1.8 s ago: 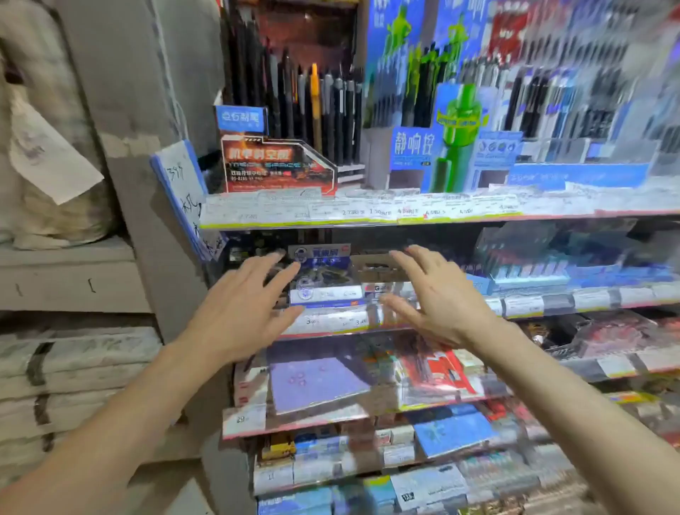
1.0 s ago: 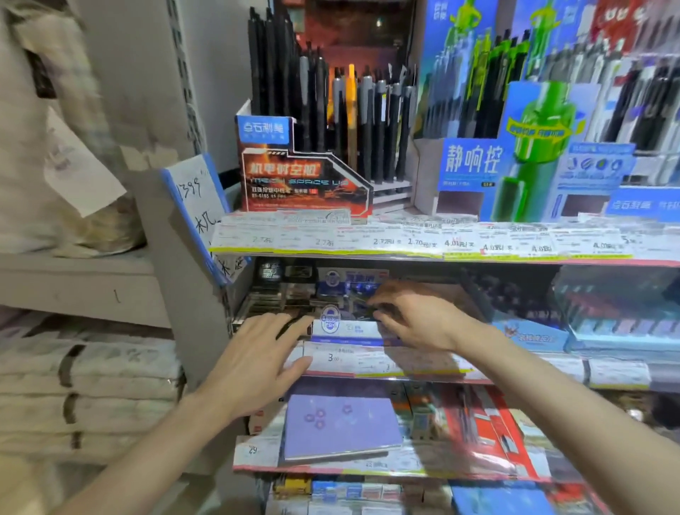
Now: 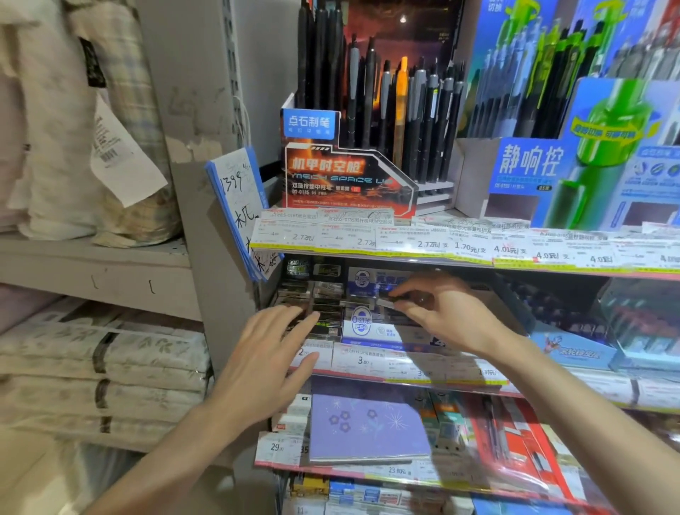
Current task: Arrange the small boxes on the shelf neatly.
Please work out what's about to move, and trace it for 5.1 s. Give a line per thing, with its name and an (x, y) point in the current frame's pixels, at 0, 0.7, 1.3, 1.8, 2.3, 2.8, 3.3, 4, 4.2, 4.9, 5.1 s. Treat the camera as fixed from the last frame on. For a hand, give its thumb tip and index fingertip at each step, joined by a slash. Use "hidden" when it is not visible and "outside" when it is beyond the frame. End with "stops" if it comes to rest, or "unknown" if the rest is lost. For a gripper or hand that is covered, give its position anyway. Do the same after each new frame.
small black wrapped eraser box: (387, 302) (286, 315) (281, 316) (293, 315) (280, 317) (278, 315) (292, 319) hidden hidden hidden hidden
small black wrapped eraser box: hidden hidden hidden hidden hidden hidden (389, 306) (338, 293) (330, 289) (294, 300) (288, 309)
left hand: (314, 353)/(313, 315) (244, 332)/(236, 281) (247, 332)/(239, 282) (249, 331)/(239, 282) (249, 332)/(239, 281) (249, 334)/(241, 283) (299, 348)/(299, 318) (296, 348)/(299, 318) (295, 349)/(300, 316) (242, 327)/(242, 280) (240, 326)/(243, 278)
right hand: (398, 302)/(391, 298) (287, 315)/(287, 314) (283, 313)/(277, 314) (298, 305)/(294, 314) (286, 311)/(280, 312) (281, 313)/(272, 307) (396, 310)/(395, 305) (340, 298)/(335, 288) (338, 290)/(324, 277) (304, 291)/(304, 290) (297, 305)/(292, 303)

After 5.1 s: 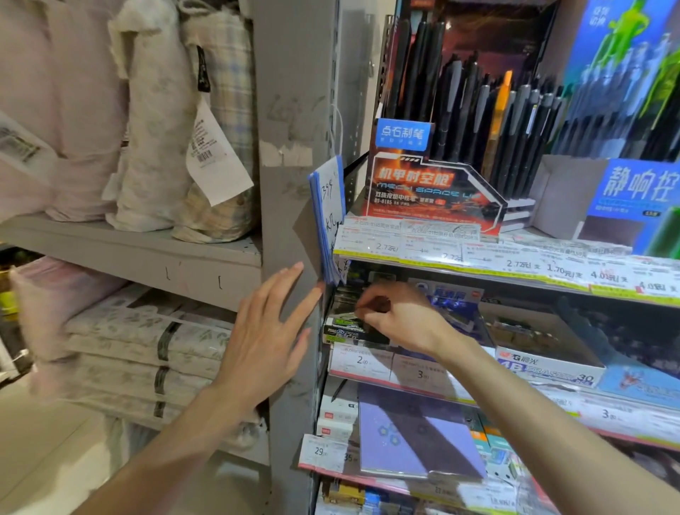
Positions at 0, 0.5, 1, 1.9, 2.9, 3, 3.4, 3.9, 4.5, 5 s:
small black wrapped eraser box: hidden hidden hidden (450, 322) (360, 308) (353, 309) (348, 311) (347, 304) hidden hidden
left hand: (303, 329)/(312, 282) (303, 329)/(312, 284) (358, 351)/(360, 322) (363, 349)/(361, 326) (312, 335)/(317, 301) (311, 337)/(316, 303) (306, 339)/(317, 305) (320, 340)/(325, 300) (407, 370)/(404, 334) (463, 349)/(443, 328)
right hand: (359, 312)/(354, 310) (355, 317)/(347, 318) (460, 316)/(457, 309) (453, 323)/(453, 321) (370, 307)/(366, 303) (364, 306)/(359, 303) (368, 310)/(349, 309) (354, 317)/(356, 302) (512, 380)/(525, 355) (550, 324)/(543, 319)

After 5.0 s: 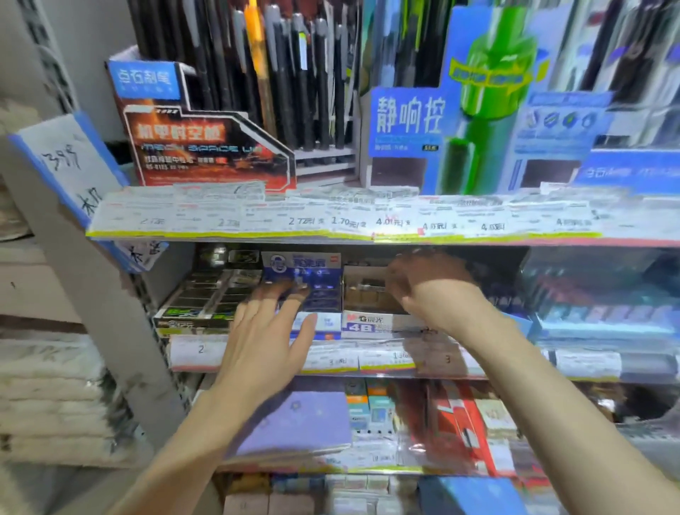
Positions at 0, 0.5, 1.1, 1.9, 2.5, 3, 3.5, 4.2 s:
small black wrapped eraser box: hidden (366, 280) (263, 291) (203, 286) (197, 289) (198, 289) (189, 292) hidden
left hand: (306, 319)/(296, 300) (305, 319)/(296, 306) (168, 343)/(171, 300) (153, 350)/(166, 310) (152, 350)/(169, 313) (152, 351)/(172, 314) (152, 351)/(171, 312) (157, 349)/(175, 306)
right hand: (392, 279)/(392, 275) (379, 280)/(370, 272) (277, 297)/(277, 282) (214, 281)/(213, 280) (204, 280)/(199, 285) (211, 285)/(199, 285) (204, 303)/(206, 306) (217, 314)/(237, 289)

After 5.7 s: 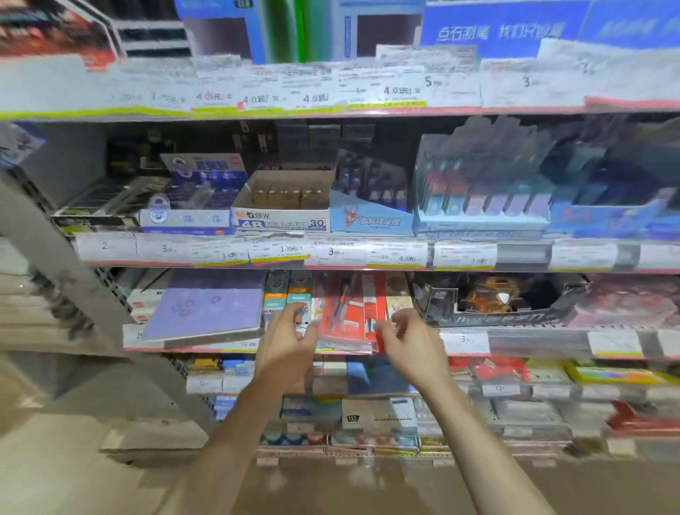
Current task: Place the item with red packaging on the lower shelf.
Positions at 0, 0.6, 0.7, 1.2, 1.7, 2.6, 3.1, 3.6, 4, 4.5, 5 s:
red packaged compass set: (350, 311) (345, 311) (348, 316) (386, 393) (438, 433) (538, 421) (522, 388) (508, 377) (499, 366) (493, 365) (508, 366)
left hand: (316, 320)/(304, 304) (317, 335)/(313, 315) (321, 328)/(313, 312) (346, 352)/(348, 347) (394, 404)/(392, 408) (475, 397)/(476, 394) (475, 372)/(463, 363) (485, 396)/(468, 373) (466, 384)/(461, 362) (472, 382)/(476, 363) (473, 382)/(468, 357)
right hand: (382, 321)/(395, 321) (368, 328)/(369, 327) (376, 330)/(375, 328) (434, 403)/(431, 393) (481, 446)/(487, 428) (564, 428)/(565, 418) (542, 407)/(547, 402) (518, 398)/(519, 396) (494, 374)/(501, 373) (501, 383)/(502, 370) (511, 386)/(514, 368)

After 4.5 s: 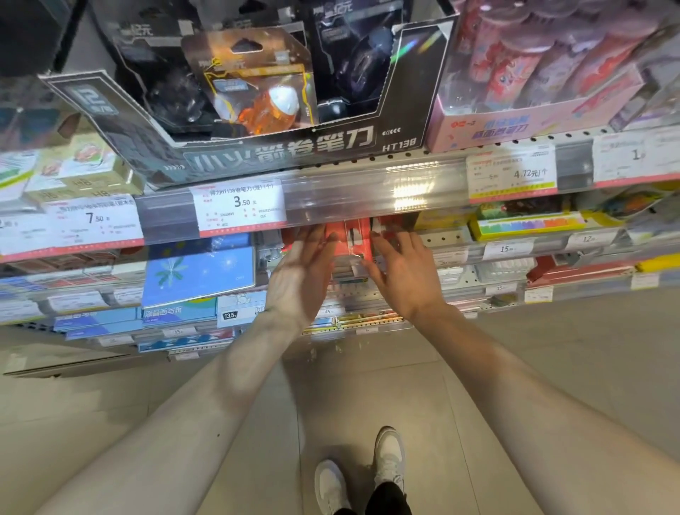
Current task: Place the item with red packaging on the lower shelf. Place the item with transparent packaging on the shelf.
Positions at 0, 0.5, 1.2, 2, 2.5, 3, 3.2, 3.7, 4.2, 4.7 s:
red packaged compass set: (348, 237) (373, 235) stops
left hand: (326, 264)/(334, 236) (321, 265)/(320, 229) (377, 378)/(368, 346) outside outside outside outside outside unknown
right hand: (367, 259)/(376, 241) (371, 263)/(388, 236) (519, 396)/(530, 356) outside outside outside outside outside unknown

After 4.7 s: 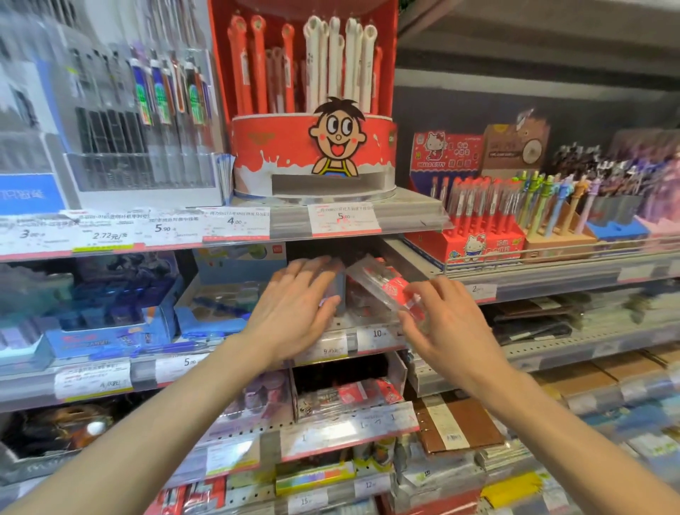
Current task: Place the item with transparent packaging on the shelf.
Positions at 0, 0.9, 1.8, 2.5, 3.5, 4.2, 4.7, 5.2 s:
clear compass case with red label: (386, 287) (374, 279) (385, 276) (397, 281) stops
clear compass case with red label: (348, 396) (348, 396) (348, 396) (348, 396) (345, 393) (358, 428) (359, 424) (379, 382)
left hand: (335, 297)/(332, 272) (327, 298)/(323, 278) (323, 299)/(324, 275) (297, 396)/(292, 369) (320, 401)/(309, 384) (337, 442)/(337, 433) (340, 452)/(345, 446) (329, 371)/(336, 358)
right hand: (404, 315)/(410, 298) (364, 308)/(360, 289) (372, 294)/(380, 271) (388, 382)/(395, 363) (371, 388)/(374, 377) (377, 406)/(373, 386) (363, 427)/(374, 403) (382, 375)/(392, 347)

